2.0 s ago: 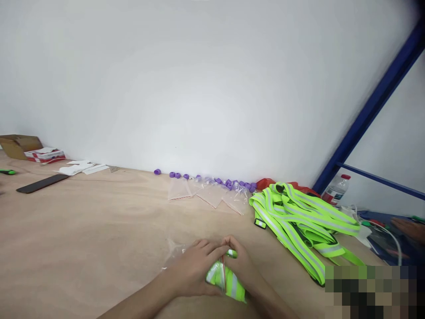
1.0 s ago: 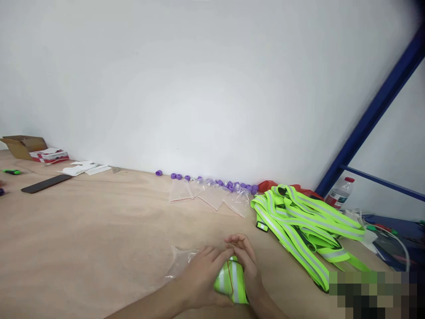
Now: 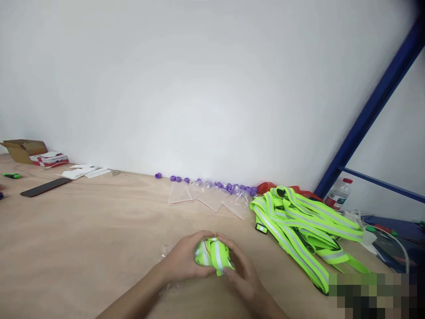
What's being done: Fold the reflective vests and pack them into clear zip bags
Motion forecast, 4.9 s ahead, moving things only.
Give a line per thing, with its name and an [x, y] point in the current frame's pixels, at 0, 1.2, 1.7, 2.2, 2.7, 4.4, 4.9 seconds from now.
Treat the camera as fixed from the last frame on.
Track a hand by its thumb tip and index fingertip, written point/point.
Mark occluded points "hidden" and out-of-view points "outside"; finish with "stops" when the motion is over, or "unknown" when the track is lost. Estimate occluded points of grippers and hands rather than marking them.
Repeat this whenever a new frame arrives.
folded neon reflective vest: [212, 254] [211, 280] [204, 288] [202, 289] [199, 291] [205, 282] [206, 279]
clear zip bag: [196, 260] [205, 286] [204, 285] [202, 285] [199, 287] [203, 278] [204, 274]
right hand: [224, 265]/[218, 240] [221, 250]/[219, 248] [229, 249]/[213, 266] [222, 268]/[213, 279] [214, 274]/[200, 270] [221, 248]/[223, 251] [226, 243]/[228, 257]

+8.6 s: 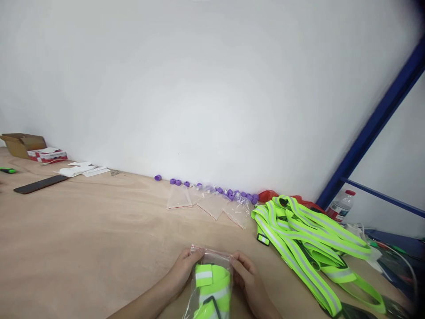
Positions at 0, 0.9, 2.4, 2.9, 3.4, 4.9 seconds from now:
folded neon reflective vest: [212, 292] [213, 294] [214, 291] [213, 293] [213, 292] [200, 252]
clear zip bag: [211, 286] [212, 288] [212, 287] [211, 288] [211, 288] [202, 257]
right hand: [230, 256]/[232, 269] [226, 259]/[230, 272] [229, 256]/[231, 268] [228, 256]/[230, 270] [228, 256]/[228, 268] [233, 251]/[227, 261]

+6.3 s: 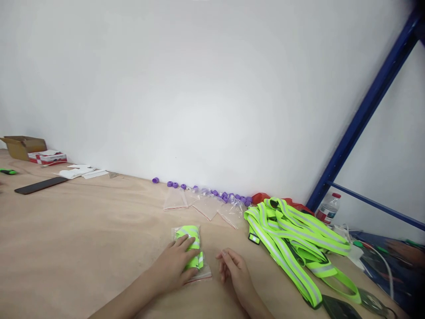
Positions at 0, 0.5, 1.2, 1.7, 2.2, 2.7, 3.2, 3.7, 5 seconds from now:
folded neon reflective vest: [190, 246] [166, 238] [149, 208] [154, 198] [155, 197] [150, 200] stops
clear zip bag: [192, 253] [167, 240] [150, 212] [154, 201] [155, 200] [148, 202] stops
neon reflective vest with black buckle: [284, 249] [284, 249] [284, 249] [284, 249] [284, 249] [284, 249] [279, 242] [278, 239] [236, 259]
left hand: [195, 271]/[201, 253] [167, 253]/[173, 244] [143, 219]/[153, 214] [151, 206]/[157, 201] [152, 207]/[158, 201] [161, 216]/[169, 210] [179, 241]/[189, 240] [189, 254]/[198, 257] [211, 272]/[211, 271]
right hand: [223, 250]/[217, 260] [222, 250]/[216, 260] [220, 251]/[216, 262] [220, 250]/[216, 262] [219, 250]/[216, 262] [222, 246]/[221, 257] [261, 241]/[269, 233] [269, 244]/[275, 238] [199, 313]/[189, 318]

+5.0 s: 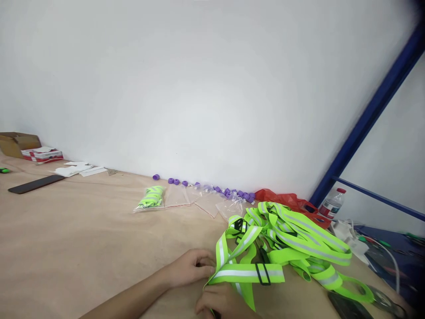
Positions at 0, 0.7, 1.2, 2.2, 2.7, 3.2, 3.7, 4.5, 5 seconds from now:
neon reflective vest with black buckle: [242, 259] [231, 254] [243, 214] [192, 276] [192, 266] [181, 263] [184, 259] [207, 227] [213, 220]
bunch of neon reflective vests: [307, 240] [307, 240] [307, 240] [304, 247] [297, 235] [291, 228] stops
left hand: [217, 273]/[217, 271] [209, 259]/[214, 243] [241, 162]/[248, 162] [201, 231]/[209, 231] [194, 255]/[199, 249] [176, 228]/[171, 236] [173, 253]/[176, 247] [205, 195]/[209, 189] [212, 203]/[217, 199]
right hand: [205, 313]/[195, 318] [215, 277]/[210, 274] [232, 248]/[243, 262] [256, 247]/[261, 230] [263, 235]/[268, 222] [264, 226]/[270, 218] [261, 225]/[270, 217] [218, 246]/[225, 217] [221, 243]/[217, 228]

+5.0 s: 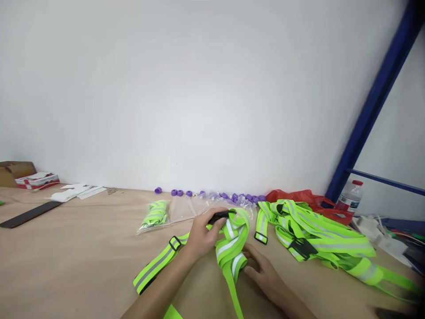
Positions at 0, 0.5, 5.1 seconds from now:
neon reflective vest with black buckle: [229, 239] [226, 217] hidden
left hand: [224, 218]/[229, 211] [221, 183]/[226, 176] unknown
right hand: [241, 263]/[233, 243] [246, 252]/[242, 248] unknown

